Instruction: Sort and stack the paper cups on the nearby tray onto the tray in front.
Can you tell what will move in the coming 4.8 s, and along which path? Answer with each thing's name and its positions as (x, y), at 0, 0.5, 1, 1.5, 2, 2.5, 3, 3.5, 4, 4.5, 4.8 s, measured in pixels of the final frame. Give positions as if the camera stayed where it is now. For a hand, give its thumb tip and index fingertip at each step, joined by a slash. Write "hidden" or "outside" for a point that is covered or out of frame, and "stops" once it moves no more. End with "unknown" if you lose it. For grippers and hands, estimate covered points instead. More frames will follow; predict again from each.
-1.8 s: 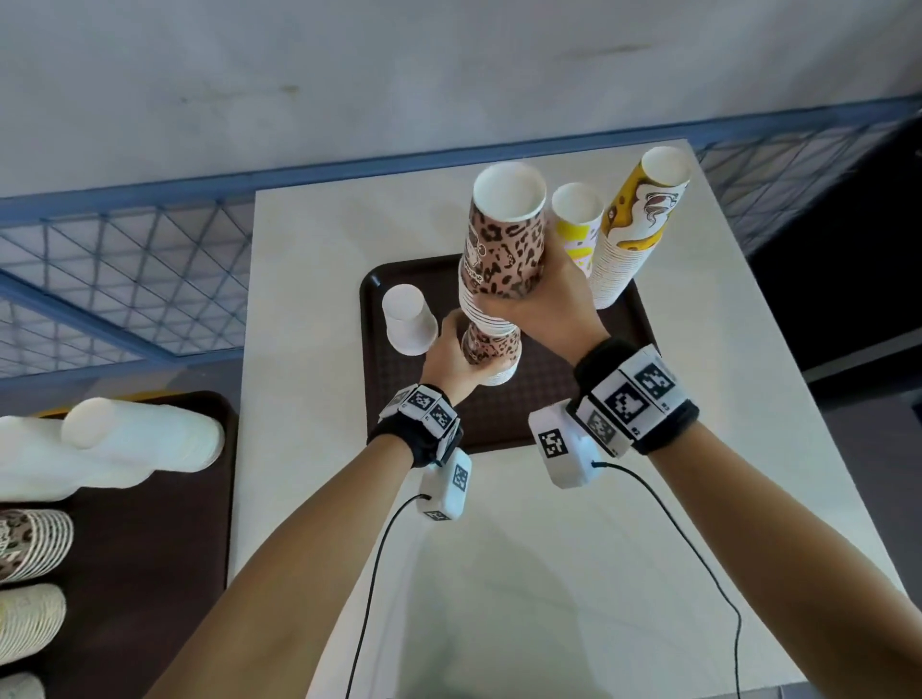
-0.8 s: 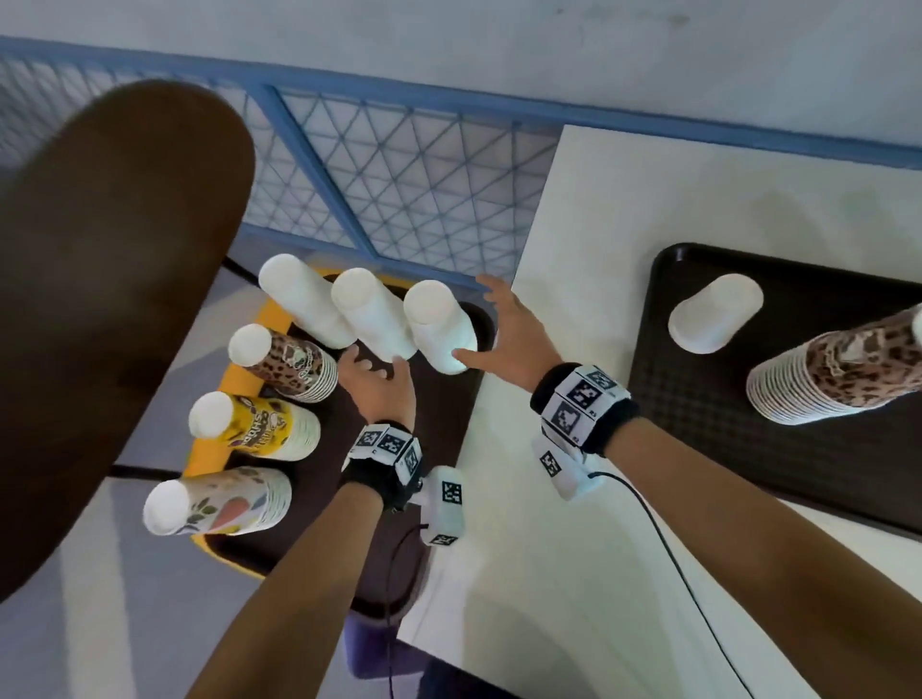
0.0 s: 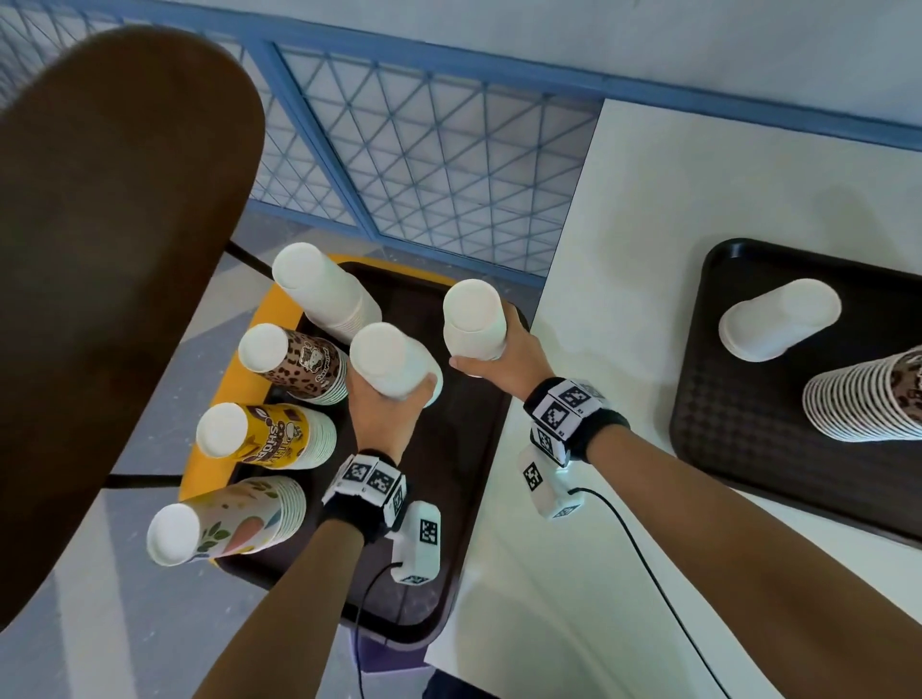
plain white paper cup stack: (474, 324) (484, 333) (812, 359) outside outside (871, 258) (829, 282) stops
plain white paper cup stack: (395, 365) (396, 386) (630, 278) (863, 251) (815, 296) (791, 323) hidden hidden hidden hidden hidden
plain white paper cup stack: (326, 293) (326, 293) (326, 293) (326, 293) (326, 293) (326, 293) (326, 293) (326, 293) (335, 291) (426, 348) (442, 363)
leopard-print paper cup stack: (295, 362) (295, 362) (295, 362) (295, 362) (295, 362) (295, 362) (295, 362) (295, 362) (335, 364) (393, 416) (396, 423)
left hand: (436, 377)/(375, 343) (431, 400)/(371, 365) (684, 323)/(618, 271) (902, 310)/(830, 232) (834, 345)/(785, 269) (755, 356)/(702, 273) (510, 350)/(481, 308) (262, 362)/(202, 328) (310, 348)/(284, 314) (409, 422)/(359, 365) (423, 440)/(349, 391)
right hand: (453, 359)/(489, 300) (458, 370)/(498, 307) (759, 384)/(835, 339) outside outside (830, 281)/outside (589, 303)/(676, 225) (309, 328)/(340, 251) (302, 306)/(328, 253) (402, 375)/(423, 313) (410, 409)/(444, 340)

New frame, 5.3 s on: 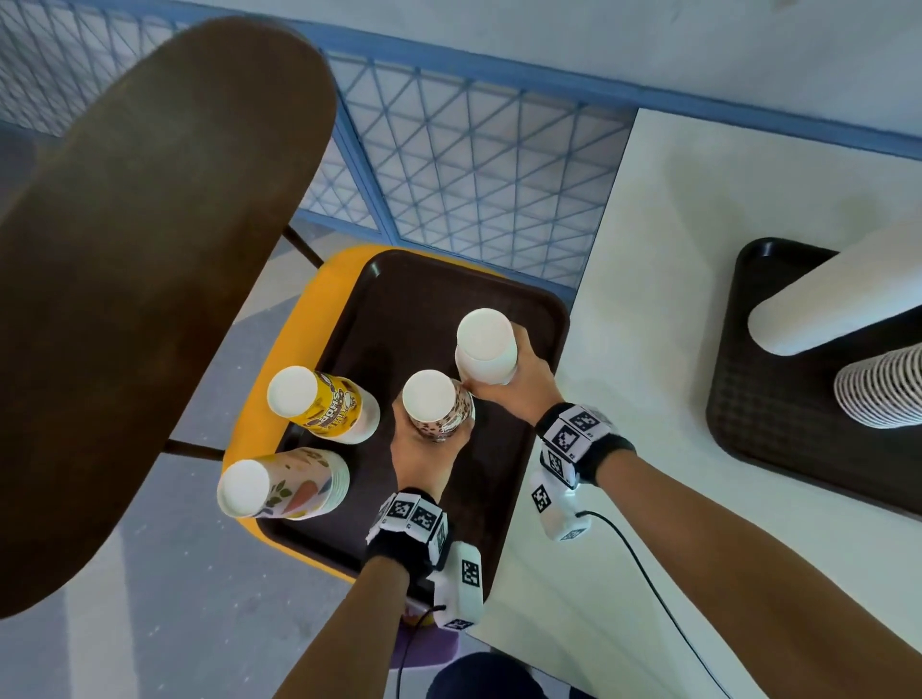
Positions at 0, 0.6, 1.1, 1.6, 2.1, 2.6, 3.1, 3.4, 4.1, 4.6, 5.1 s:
plain white paper cup stack: (486, 349) (658, 366) outside outside outside stops
leopard-print paper cup stack: (436, 405) (466, 384) (716, 358) (758, 365) (842, 344) outside outside stops
yellow coffee-print paper cup stack: (324, 404) (324, 404) (324, 404) (324, 404) (324, 404) (324, 404) (324, 404) (324, 404) (331, 394) (436, 380) (479, 396)
colorful fruit-print paper cup stack: (284, 484) (284, 484) (284, 484) (284, 484) (284, 484) (284, 484) (284, 484) (284, 484) (296, 470) (363, 437) (411, 436)
left hand: (472, 421)/(417, 388) (516, 418)/(460, 374) (831, 427)/(717, 339) (876, 430)/(766, 345) outside/(847, 322) outside outside (608, 439)/(613, 419) (305, 486)/(215, 459) (371, 458)/(317, 414) (437, 471)/(383, 422)
right hand: (464, 381)/(498, 323) (623, 416)/(669, 344) outside outside outside (869, 680)/(885, 576) (865, 673)/(877, 580) (732, 545)/(730, 501) (302, 438)/(306, 332) (404, 417)/(415, 352) (451, 447)/(478, 382)

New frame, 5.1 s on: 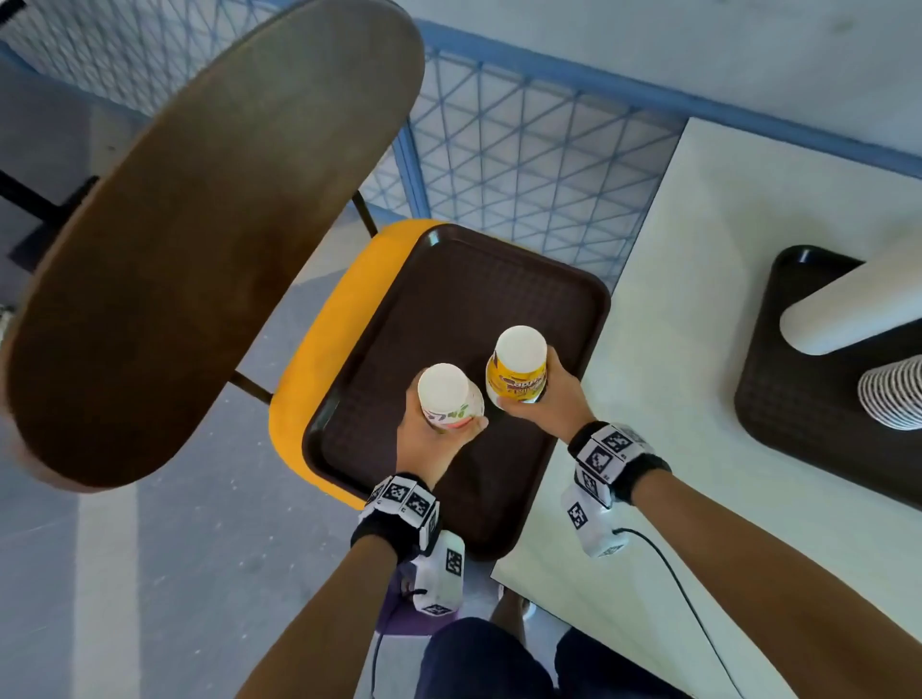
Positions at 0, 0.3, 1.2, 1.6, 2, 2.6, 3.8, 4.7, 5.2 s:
leopard-print paper cup stack: (893, 392) (893, 392) (893, 392) (893, 392) (893, 392) (893, 392) (893, 392) (893, 392) (889, 342)
yellow coffee-print paper cup stack: (517, 368) (514, 366) (632, 375) outside outside outside outside outside outside
colorful fruit-print paper cup stack: (449, 398) (450, 397) (490, 363) (798, 371) outside outside outside outside outside
left hand: (482, 422)/(433, 374) (480, 421)/(432, 382) (539, 402)/(489, 357) outside/(825, 377) outside outside outside outside outside
right hand: (495, 402)/(524, 347) (493, 397)/(526, 344) (600, 415)/(621, 358) outside outside outside outside outside outside

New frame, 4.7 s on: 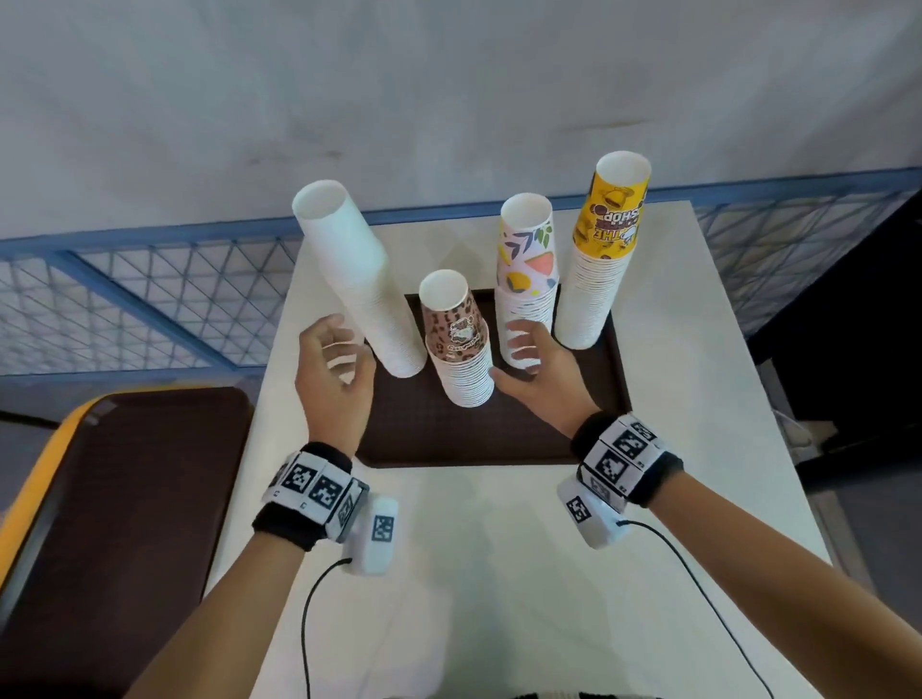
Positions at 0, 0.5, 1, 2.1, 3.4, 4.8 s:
leopard-print paper cup stack: (457, 334) (448, 333) (405, 371) (360, 381) (352, 389) (361, 388)
colorful fruit-print paper cup stack: (526, 274) (526, 274) (526, 272) (443, 366) (438, 376) (438, 378)
left hand: (367, 347)/(345, 318) (456, 351)/(422, 292) (429, 390)/(400, 344) (379, 395)/(350, 350) (382, 399)/(349, 355) (376, 407)/(348, 367)
right hand: (490, 372)/(507, 328) (467, 355)/(473, 313) (496, 313)/(564, 272) (419, 405)/(461, 340) (414, 405)/(459, 348) (357, 299)/(346, 237)

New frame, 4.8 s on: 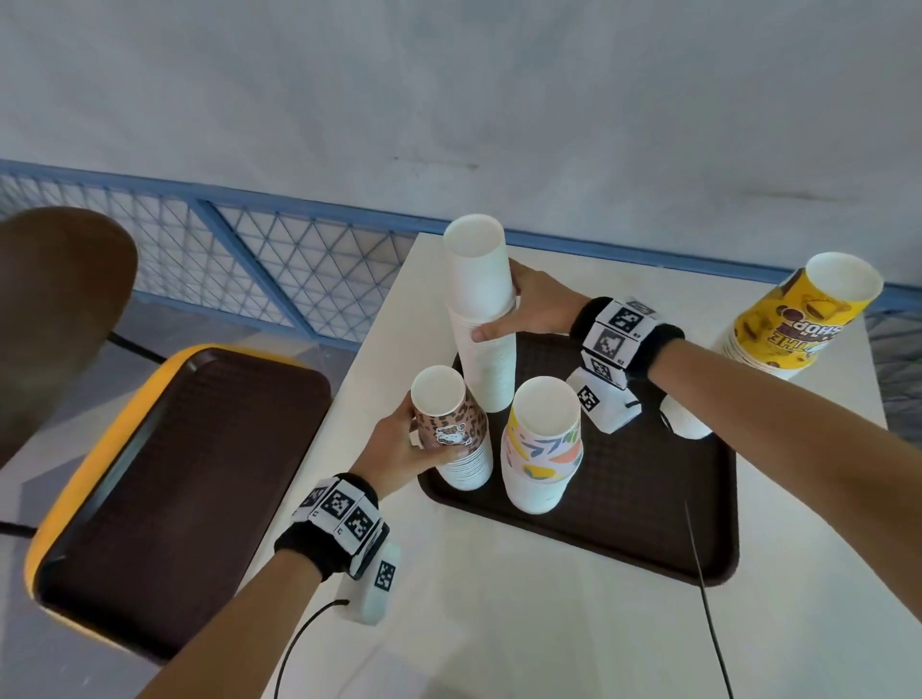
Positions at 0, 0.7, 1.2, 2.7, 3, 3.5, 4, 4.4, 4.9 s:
plain white paper cup stack: (483, 310) (633, 368) (723, 454) (699, 473) (710, 473) (776, 469) (771, 474) (772, 472) (777, 469)
yellow coffee-print paper cup stack: (778, 334) (778, 334) (778, 334) (763, 340) (713, 369) (708, 400) (708, 400) (709, 394) (661, 435)
left hand: (462, 451)/(441, 397) (471, 459)/(446, 396) (419, 444)/(396, 401) (739, 552)/(664, 455) (736, 553)/(671, 460) (790, 552)/(724, 458) (677, 488)/(628, 423) (724, 465)/(650, 388) (669, 499)/(614, 438)
right hand: (475, 337)/(477, 266) (611, 392)/(633, 317) (690, 475)/(727, 397) (710, 392)/(745, 346) (681, 430)/(693, 399) (761, 566)/(742, 477) (714, 537)/(751, 479) (714, 540)/(744, 481) (711, 537)/(743, 476)

